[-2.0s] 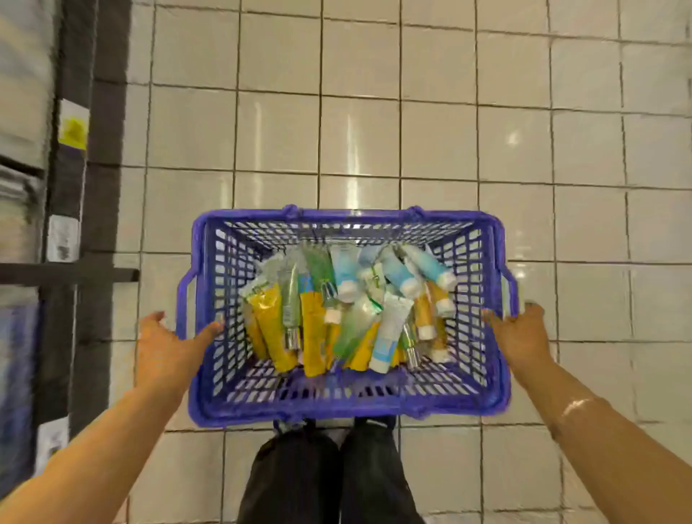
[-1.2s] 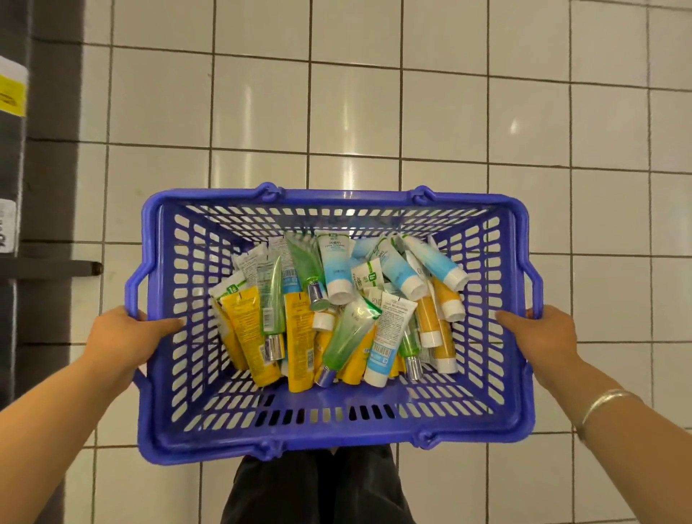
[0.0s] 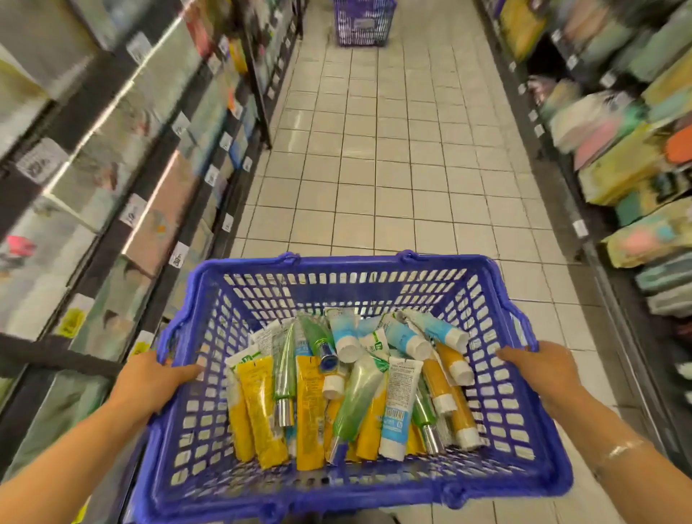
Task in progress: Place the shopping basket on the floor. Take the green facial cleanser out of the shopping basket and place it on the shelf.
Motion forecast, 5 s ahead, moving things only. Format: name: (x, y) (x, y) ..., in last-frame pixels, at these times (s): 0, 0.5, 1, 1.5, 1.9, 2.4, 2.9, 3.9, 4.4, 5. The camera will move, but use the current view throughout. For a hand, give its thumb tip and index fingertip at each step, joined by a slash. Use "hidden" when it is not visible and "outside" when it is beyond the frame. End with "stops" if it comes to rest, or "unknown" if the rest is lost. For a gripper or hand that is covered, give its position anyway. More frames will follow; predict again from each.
blue shopping basket with yellow, green and blue tubes: (348, 387) (347, 214) (362, 80) outside outside outside outside (351, 15) (348, 7) (348, 7)
green cleanser tube with silver cap: (284, 378) (284, 378) (284, 378) (284, 378) (284, 378) (284, 378) (284, 378) (284, 378) (284, 378) (336, 44)
green cleanser tube with silver cap: (355, 406) (355, 406) (355, 406) (355, 406) (355, 406) (355, 406) (355, 406) (355, 406) (355, 406) (353, 46)
left hand: (202, 368)/(168, 381) (238, 218)/(217, 211) (276, 84)/(263, 74) (295, 12)/(288, 2) outside outside outside (322, 34)/(318, 31) (320, 25)/(312, 25) (338, 44)/(334, 47)
right hand: (495, 350)/(512, 357) (464, 217)/(474, 220) (449, 94)/(458, 95) (432, 13)/(438, 11) outside outside outside (384, 33)/(387, 30) (383, 28)/(390, 27) (352, 45)/(356, 46)

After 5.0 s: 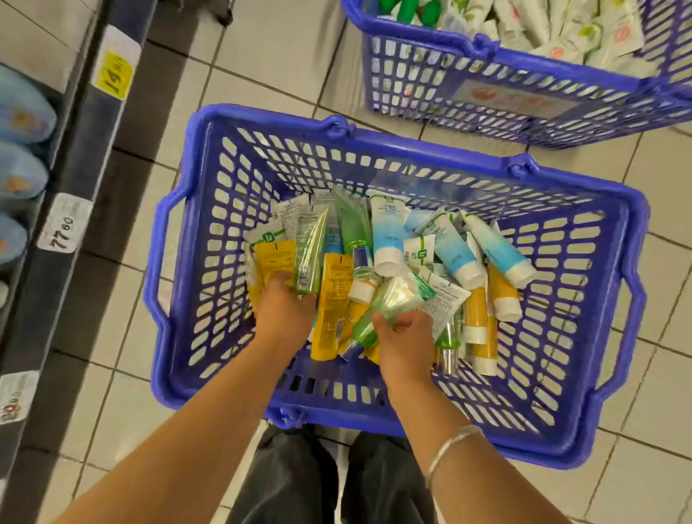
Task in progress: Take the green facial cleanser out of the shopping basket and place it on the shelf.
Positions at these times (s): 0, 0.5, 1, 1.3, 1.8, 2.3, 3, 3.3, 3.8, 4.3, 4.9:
green cleanser tube with silver cap: (309, 259) (313, 259) (268, 264) hidden hidden hidden hidden hidden hidden hidden hidden
green cleanser tube with silver cap: (381, 313) (386, 306) (425, 314) hidden hidden hidden hidden hidden hidden hidden hidden
left hand: (310, 288)/(293, 271) (326, 278)/(296, 275) (313, 299)/(293, 274) unknown
right hand: (377, 311)/(395, 315) (369, 299)/(396, 292) (422, 263)/(391, 281) unknown

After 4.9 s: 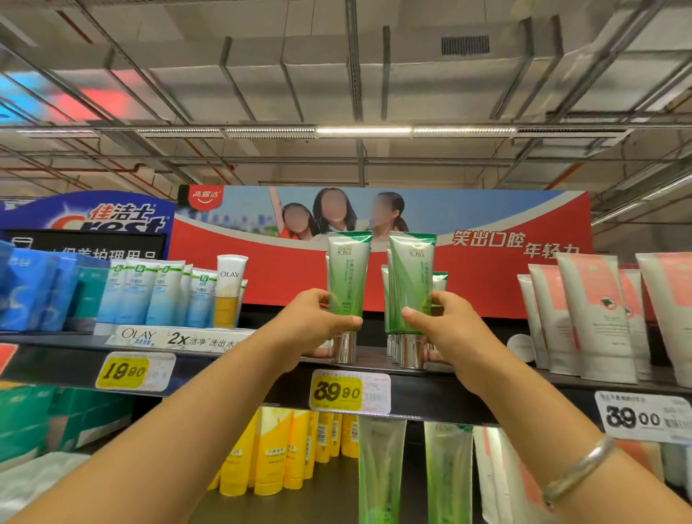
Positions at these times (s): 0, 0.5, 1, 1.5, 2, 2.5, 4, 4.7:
left hand: (364, 316)/(351, 302) (367, 316)/(348, 299) (333, 324)/(328, 317) outside unknown
right hand: (399, 306)/(405, 296) (384, 310)/(398, 294) (430, 337)/(431, 326) unknown

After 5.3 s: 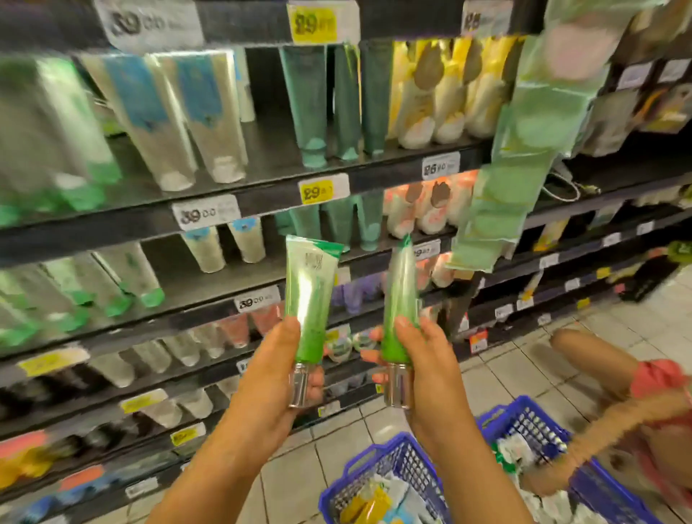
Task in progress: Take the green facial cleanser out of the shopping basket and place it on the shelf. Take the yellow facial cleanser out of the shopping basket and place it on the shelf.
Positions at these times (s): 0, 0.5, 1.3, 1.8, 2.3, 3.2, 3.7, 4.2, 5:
green cleanser tube with silver cap: (308, 316) outside hidden hidden outside outside hidden hidden hidden
green cleanser tube with silver cap: (400, 319) (10, 70) hidden hidden outside outside hidden hidden hidden
left hand: (295, 319)/(322, 323) outside unknown
right hand: (391, 322)/(389, 316) outside unknown

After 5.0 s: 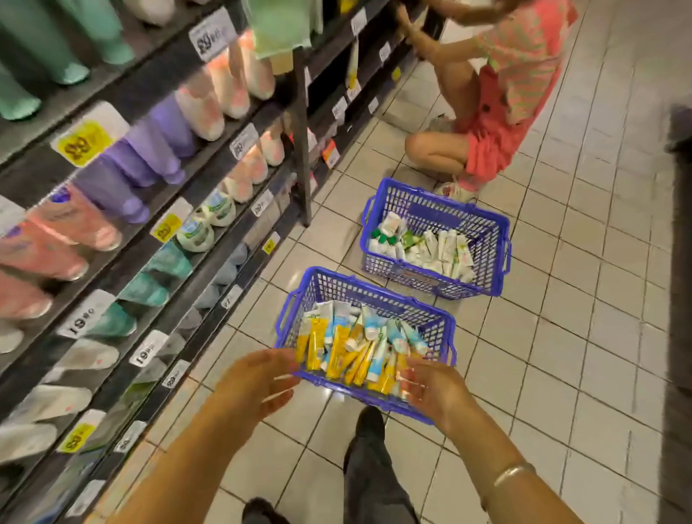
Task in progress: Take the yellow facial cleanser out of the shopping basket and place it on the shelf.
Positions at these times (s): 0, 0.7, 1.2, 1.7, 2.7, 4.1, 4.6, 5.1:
yellow Pond's cleanser tube: (337, 352) (337, 352) (340, 346) (339, 342) outside hidden hidden hidden
yellow Pond's cleanser tube: (387, 374) (387, 374) (378, 364) (378, 363) (175, 155) hidden hidden hidden
left hand: (293, 355)/(297, 350) (328, 364)/(327, 363) (344, 360)/(329, 353) (342, 348)/(342, 345) outside/(41, 232) unknown
right hand: (411, 370)/(405, 364) (365, 378)/(362, 378) (359, 363)/(367, 364) (368, 356)/(369, 349) (189, 131)/(133, 165) unknown

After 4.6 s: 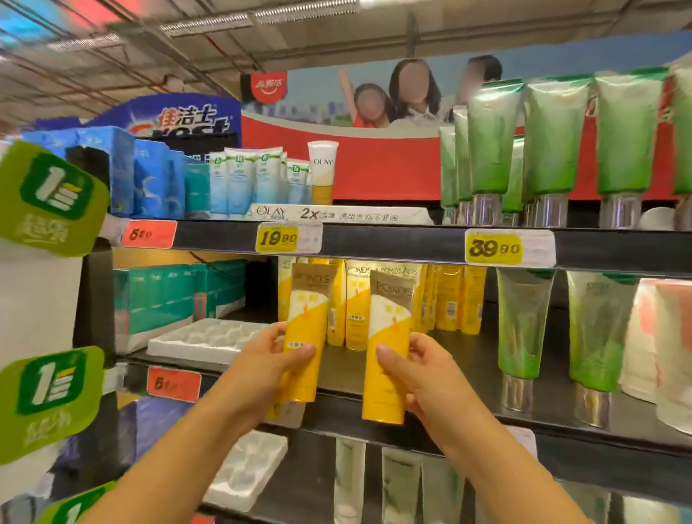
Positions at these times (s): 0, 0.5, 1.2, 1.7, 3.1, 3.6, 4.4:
yellow Pond's cleanser tube: (306, 333) (308, 311) (310, 308) (313, 308) hidden hidden hidden
yellow Pond's cleanser tube: (388, 346) (359, 314) (342, 310) (347, 311) hidden hidden hidden
left hand: (315, 341)/(309, 323) (315, 327)/(311, 303) (320, 324)/(302, 305) (322, 330)/(306, 313) outside unknown
right hand: (374, 345)/(377, 334) (345, 315)/(366, 292) (328, 324)/(351, 305) (337, 335)/(353, 314) outside unknown

